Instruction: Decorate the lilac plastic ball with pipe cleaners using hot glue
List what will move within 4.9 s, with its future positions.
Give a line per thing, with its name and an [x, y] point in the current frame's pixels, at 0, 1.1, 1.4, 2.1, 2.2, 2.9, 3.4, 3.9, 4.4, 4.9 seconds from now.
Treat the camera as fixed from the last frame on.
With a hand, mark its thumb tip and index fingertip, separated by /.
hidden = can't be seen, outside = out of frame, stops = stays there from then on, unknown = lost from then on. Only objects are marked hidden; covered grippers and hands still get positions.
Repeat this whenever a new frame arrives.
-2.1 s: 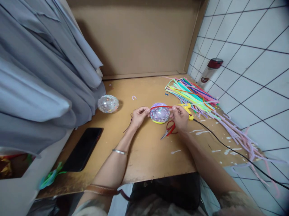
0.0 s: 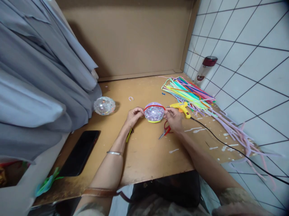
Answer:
red pipe cleaner: [155, 105] [155, 105] [155, 100] [154, 99] [154, 100] [154, 99] [154, 100] [158, 112] [157, 127] [170, 139]
left hand: [144, 113]/[143, 114] [145, 113]/[144, 114] [146, 110]/[144, 111] [146, 109]/[144, 111] [146, 109]/[144, 111] [145, 108]/[144, 110] [147, 108]/[144, 107] [142, 107]/[145, 106] [136, 106]/[138, 110] [137, 115]/[133, 118]
right hand: [165, 111]/[164, 111] [164, 112]/[162, 111] [164, 111]/[162, 108] [165, 111]/[161, 107] [165, 110]/[161, 106] [165, 111]/[161, 106] [164, 111]/[161, 106] [169, 108]/[167, 106] [166, 119]/[162, 121] [170, 122]/[169, 123]

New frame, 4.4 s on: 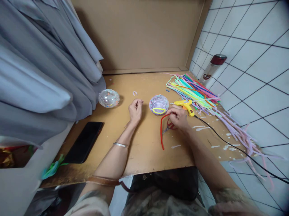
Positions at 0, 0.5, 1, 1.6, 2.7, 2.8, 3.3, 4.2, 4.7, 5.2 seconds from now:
red pipe cleaner: [161, 122] [173, 135] [151, 136] stops
left hand: [140, 100]/[142, 104] [141, 109]/[137, 112] [155, 118]/[153, 100] [154, 108]/[150, 97] [158, 110]/[151, 98] stops
right hand: [170, 115]/[166, 117] [173, 118]/[172, 120] [163, 114]/[163, 99] [162, 108]/[163, 98] [161, 109]/[163, 98] [162, 109]/[164, 98] [160, 110]/[162, 110] stops

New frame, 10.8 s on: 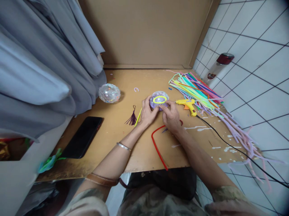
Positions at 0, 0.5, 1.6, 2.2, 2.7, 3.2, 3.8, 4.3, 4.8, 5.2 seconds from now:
yellow hot glue gun: [189, 104] [189, 104] [189, 104] [189, 104] [189, 104] [189, 104] [188, 103] [188, 103] [180, 100] [180, 100]
left hand: [157, 107]/[152, 96] [158, 107]/[153, 96] [157, 107]/[153, 96] [161, 108]/[161, 107] [163, 109]/[163, 109] [163, 109]/[163, 109] [162, 109]/[162, 111] [162, 108]/[162, 110] [158, 104]/[157, 106] [157, 104]/[156, 106]
right hand: [164, 111]/[158, 106] [164, 106]/[160, 104] [165, 104]/[162, 105] [167, 107]/[164, 107] [167, 107]/[164, 106] [166, 107]/[164, 107] [181, 101]/[185, 100] [185, 105]/[191, 104] [176, 105]/[181, 102] [176, 105]/[181, 103]

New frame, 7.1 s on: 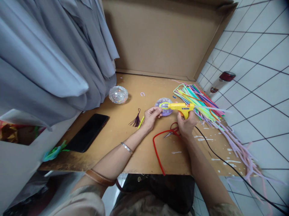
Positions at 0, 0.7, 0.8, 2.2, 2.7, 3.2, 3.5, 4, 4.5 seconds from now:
yellow hot glue gun: [183, 108] [183, 108] [183, 108] [181, 108] [193, 106] [203, 106] [196, 110] [192, 113] [192, 113]
right hand: [180, 113]/[184, 112] [180, 113]/[183, 112] [179, 113]/[183, 112] [179, 113]/[183, 112] [187, 110]/[192, 112] [196, 109]/[203, 113] [191, 113]/[197, 113] [191, 113]/[194, 111] [168, 107]/[164, 99]

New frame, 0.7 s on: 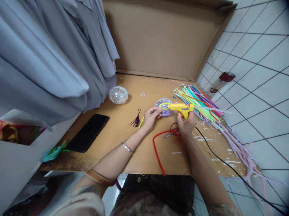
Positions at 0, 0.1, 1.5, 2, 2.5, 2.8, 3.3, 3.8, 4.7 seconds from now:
yellow hot glue gun: [183, 109] [183, 109] [181, 108] [193, 106] [203, 106] [196, 111] [192, 113] stops
right hand: [180, 113]/[183, 112] [179, 113]/[183, 112] [179, 114]/[183, 113] [187, 111]/[192, 113] [196, 110]/[203, 113] [191, 113]/[197, 114] [191, 113]/[194, 111] [168, 107]/[164, 99] [167, 112]/[163, 102]

